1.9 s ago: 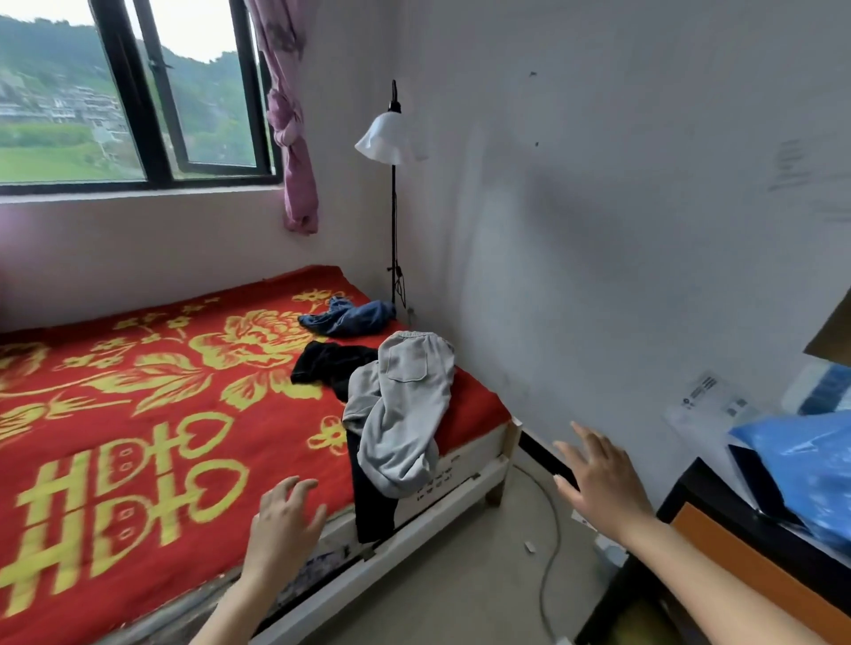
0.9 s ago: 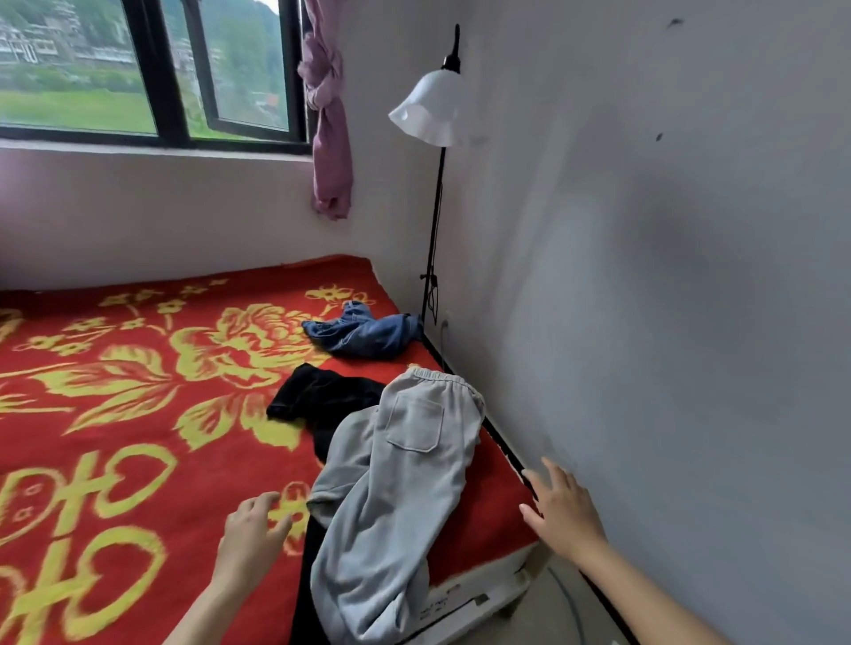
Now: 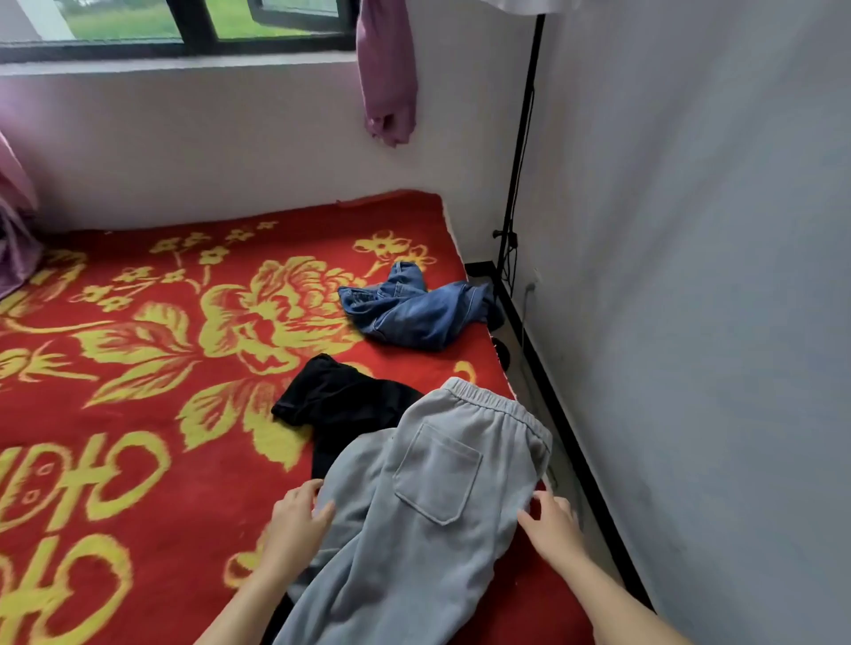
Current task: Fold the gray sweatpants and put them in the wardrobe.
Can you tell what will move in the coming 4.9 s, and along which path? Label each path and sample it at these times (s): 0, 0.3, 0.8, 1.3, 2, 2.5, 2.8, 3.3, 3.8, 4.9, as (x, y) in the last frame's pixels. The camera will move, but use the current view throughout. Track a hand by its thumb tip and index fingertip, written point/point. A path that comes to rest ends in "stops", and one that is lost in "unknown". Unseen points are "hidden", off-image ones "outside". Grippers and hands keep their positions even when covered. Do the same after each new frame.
gray sweatpants: (406, 532) (406, 532) (421, 540) (401, 544) outside outside outside outside outside outside
left hand: (329, 500)/(320, 479) (357, 479)/(345, 468) (338, 444)/(331, 436) (330, 484)/(324, 473) (279, 632)/(296, 617) outside outside outside unknown
right hand: (519, 509)/(531, 496) (508, 464)/(522, 452) (485, 425)/(506, 398) (452, 481)/(459, 462) outside outside outside/(352, 613) (333, 525)/(313, 504) unknown

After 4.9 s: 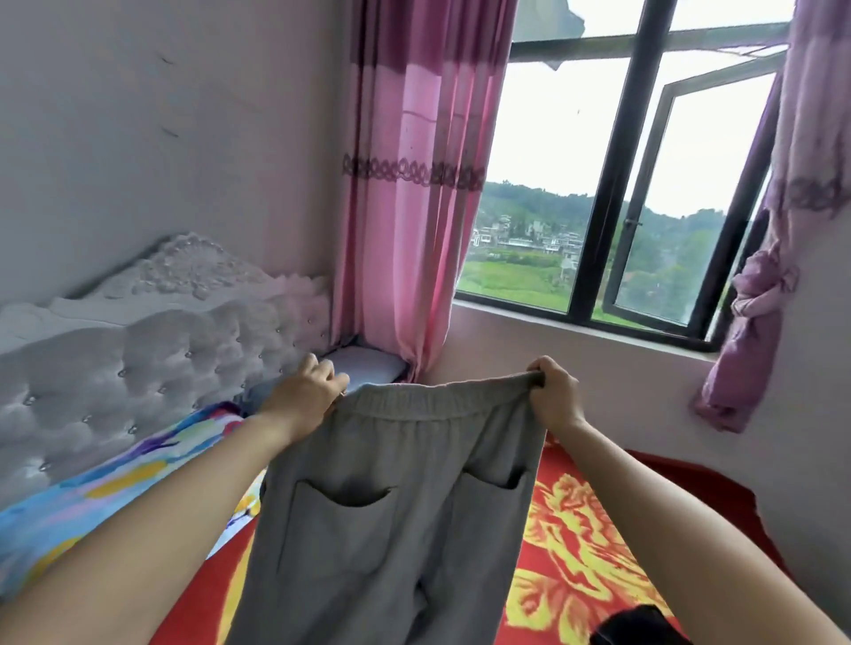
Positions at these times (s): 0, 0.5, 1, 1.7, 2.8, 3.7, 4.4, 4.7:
gray sweatpants: (406, 545) (605, 448) (500, 534) (409, 589) (320, 643) outside (295, 563) (259, 509)
left hand: (323, 388)/(336, 382) (520, 225)/(521, 204) (434, 409)/(433, 412) (291, 538)/(307, 563) outside outside/(139, 638) (163, 534)/(167, 517) (111, 474)/(117, 466)
right hand: (543, 393)/(528, 376) (823, 237)/(825, 200) (521, 416)/(531, 413) (276, 578)/(276, 569) outside/(205, 644) (301, 522)/(310, 515) (304, 443)/(318, 440) (235, 388)/(251, 359)

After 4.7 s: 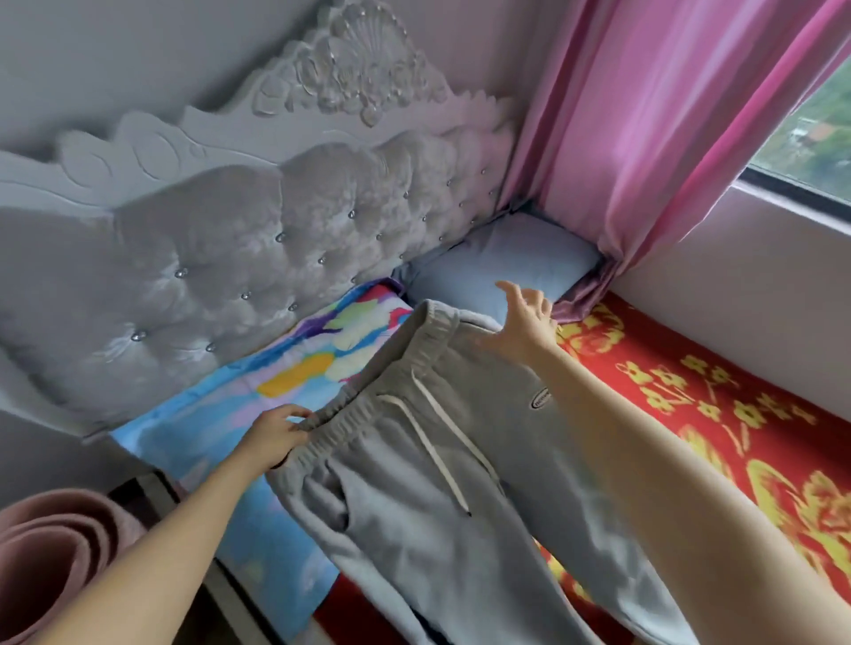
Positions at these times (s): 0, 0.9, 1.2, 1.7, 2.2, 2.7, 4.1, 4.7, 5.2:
gray sweatpants: (472, 485) (475, 534) (500, 550) (490, 564) (480, 566) (443, 542) (439, 580) (450, 573) (424, 587)
left hand: (305, 437)/(308, 421) (457, 643)/outside outside outside outside (531, 631)/(529, 608) (511, 543)/(522, 514) (507, 546)/(521, 524) (511, 551)/(518, 527)
right hand: (477, 339)/(497, 285) outside outside outside outside outside outside (743, 569)/(778, 583) (707, 620)/(741, 638)

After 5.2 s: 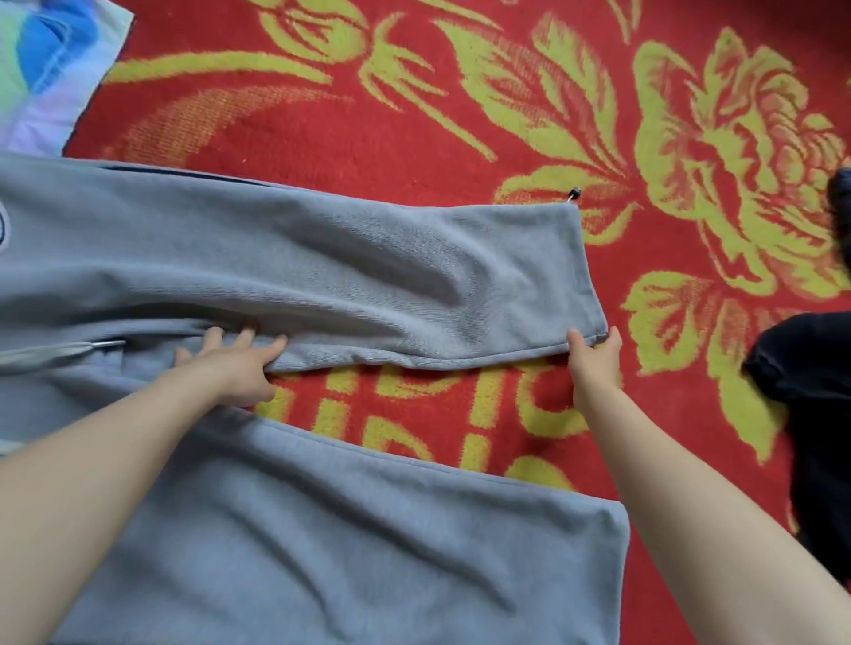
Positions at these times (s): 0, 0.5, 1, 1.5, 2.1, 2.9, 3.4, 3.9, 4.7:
gray sweatpants: (213, 446) (220, 373) (198, 396) (198, 396) (209, 403) (221, 430) (235, 441) (262, 374) (282, 346)
left hand: (267, 386)/(284, 333) (272, 373)/(272, 377) (278, 522)/(289, 449) outside/(159, 608) outside outside outside/(175, 620) (124, 324)/(114, 305) (101, 552)/(42, 493)
right hand: (568, 330)/(608, 327) (644, 328)/(663, 326) (526, 411)/(532, 366) outside/(449, 572) outside outside/(586, 623) (677, 613)/(669, 593) (771, 365)/(773, 351) (423, 479)/(432, 427)

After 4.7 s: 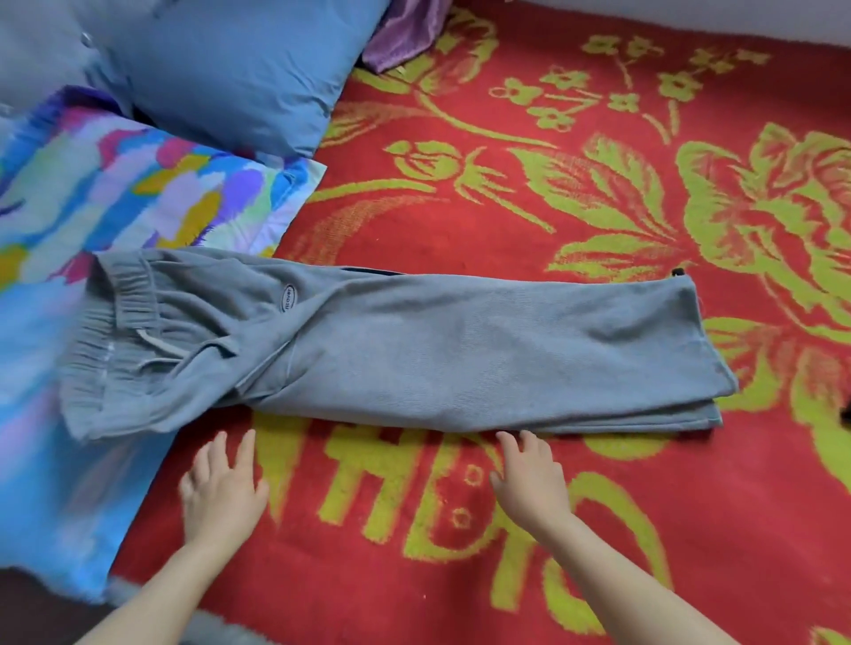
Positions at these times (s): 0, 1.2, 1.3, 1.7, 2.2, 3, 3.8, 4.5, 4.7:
gray sweatpants: (392, 348) (361, 341) (362, 347) (362, 347) (362, 347) (392, 347) (401, 346) (410, 368) (410, 368)
left hand: (265, 476)/(243, 428) (114, 250)/(81, 233) (175, 281)/(162, 239) (233, 373)/(224, 349) (411, 435)/(422, 378) (424, 406)/(462, 388) (368, 474)/(414, 404) (349, 414)/(328, 391) (264, 407)/(255, 371)
right hand: (490, 462)/(499, 425) (309, 371)/(328, 339) (328, 378)/(352, 346) (401, 413)/(409, 376) (584, 460)/(599, 418) (713, 384)/(723, 404) (732, 411)/(744, 409) (477, 472)/(489, 431) (460, 450)/(469, 414)

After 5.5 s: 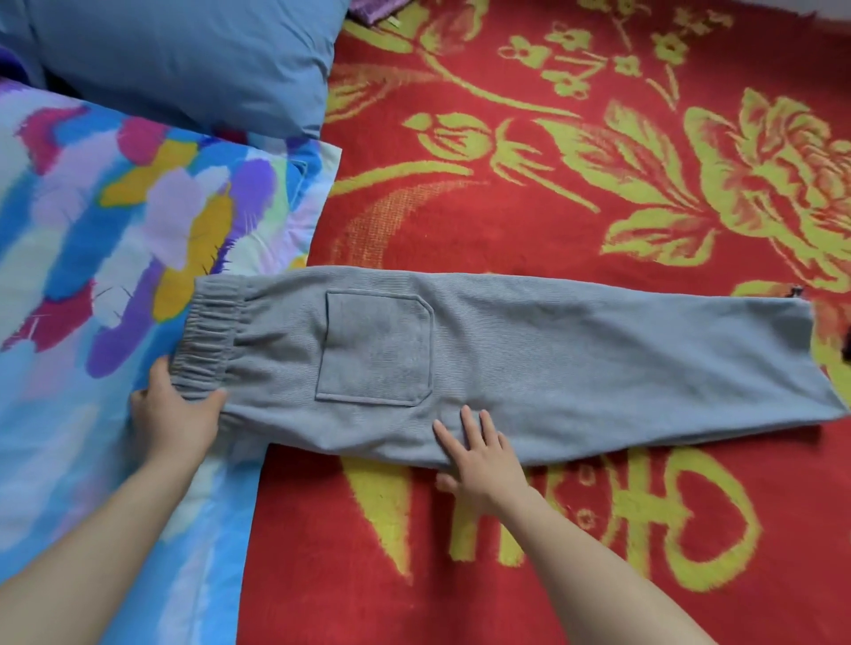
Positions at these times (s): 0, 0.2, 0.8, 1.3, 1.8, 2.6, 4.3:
gray sweatpants: (485, 370) (480, 368) (480, 368) (515, 368) (550, 376) (467, 369) (386, 382)
left hand: (218, 392)/(175, 364) (255, 413)/(204, 354) (581, 495)/(567, 429) (620, 474)/(611, 417) (631, 457)/(603, 418) (555, 411)/(550, 363) (386, 484)/(334, 477)
right hand: (436, 471)/(435, 414) (430, 476)/(434, 415) (716, 474)/(717, 444) (820, 413)/(821, 429) (817, 352)/(844, 362) (659, 428)/(665, 395) (397, 422)/(403, 368)

